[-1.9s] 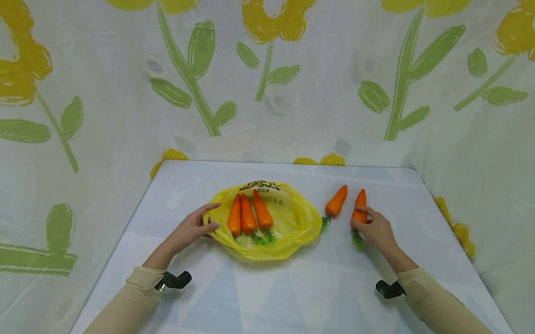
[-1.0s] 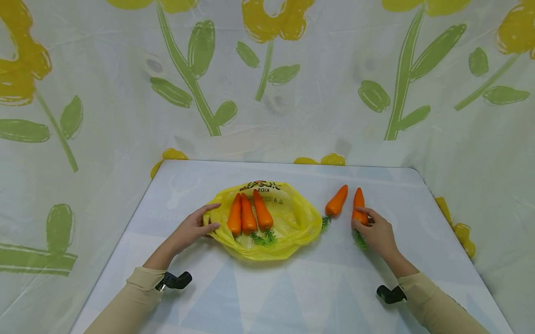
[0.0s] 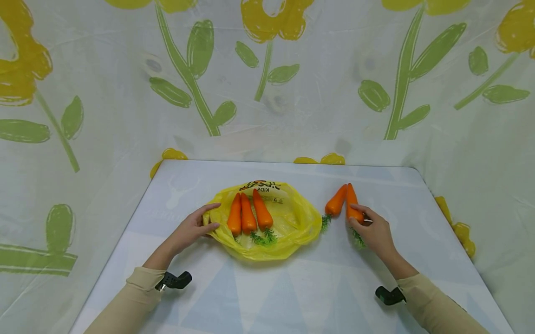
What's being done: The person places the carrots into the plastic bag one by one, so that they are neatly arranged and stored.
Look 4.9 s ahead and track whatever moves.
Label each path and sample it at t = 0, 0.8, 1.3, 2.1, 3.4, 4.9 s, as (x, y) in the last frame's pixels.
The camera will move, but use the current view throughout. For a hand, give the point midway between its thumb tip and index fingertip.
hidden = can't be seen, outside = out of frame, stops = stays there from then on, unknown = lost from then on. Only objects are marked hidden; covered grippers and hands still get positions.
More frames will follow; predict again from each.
orange toy carrot: (354, 206) (346, 204) (342, 204) (332, 204) (297, 212) (274, 207)
right hand: (350, 213) (345, 213) (342, 213) (333, 215) (301, 225) (271, 216)

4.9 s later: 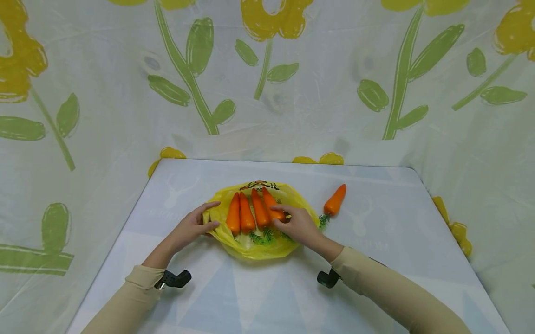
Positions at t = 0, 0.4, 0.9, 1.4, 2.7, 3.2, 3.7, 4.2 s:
right hand: (270, 215) (267, 211) (267, 214) (267, 218) (274, 219) (283, 217) (296, 211) (311, 207)

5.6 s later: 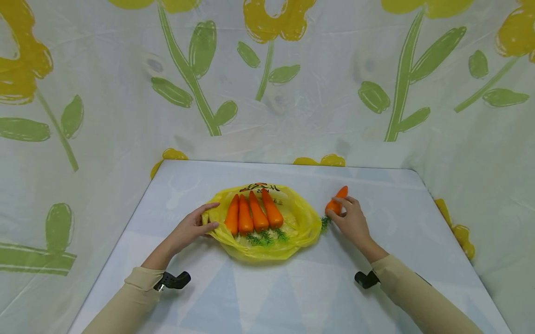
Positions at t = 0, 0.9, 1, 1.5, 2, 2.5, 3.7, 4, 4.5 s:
orange toy carrot: (336, 203) (342, 207) (342, 207) (342, 207) (341, 206) (340, 205) (333, 205) (330, 204) (324, 205)
right hand: (330, 206) (336, 216) (337, 216) (338, 216) (340, 214) (339, 213) (334, 213) (332, 214) (328, 215)

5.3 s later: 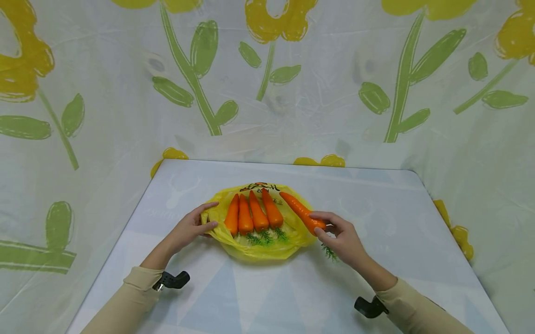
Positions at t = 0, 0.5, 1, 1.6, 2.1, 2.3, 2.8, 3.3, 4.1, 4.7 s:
orange toy carrot: (304, 214) (292, 213) (280, 210) (278, 204) (282, 206) (282, 207) (281, 210) stops
right hand: (311, 224) (294, 221) (278, 217) (272, 209) (278, 209) (280, 212) (280, 216) (282, 215) (297, 223) (297, 232)

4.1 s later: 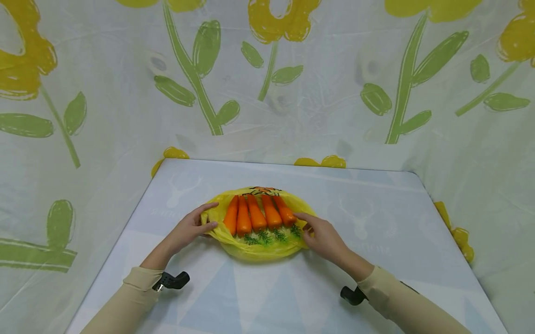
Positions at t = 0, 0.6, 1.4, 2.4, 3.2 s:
right hand: (298, 224) (298, 232) (295, 241) (295, 245) (302, 238)

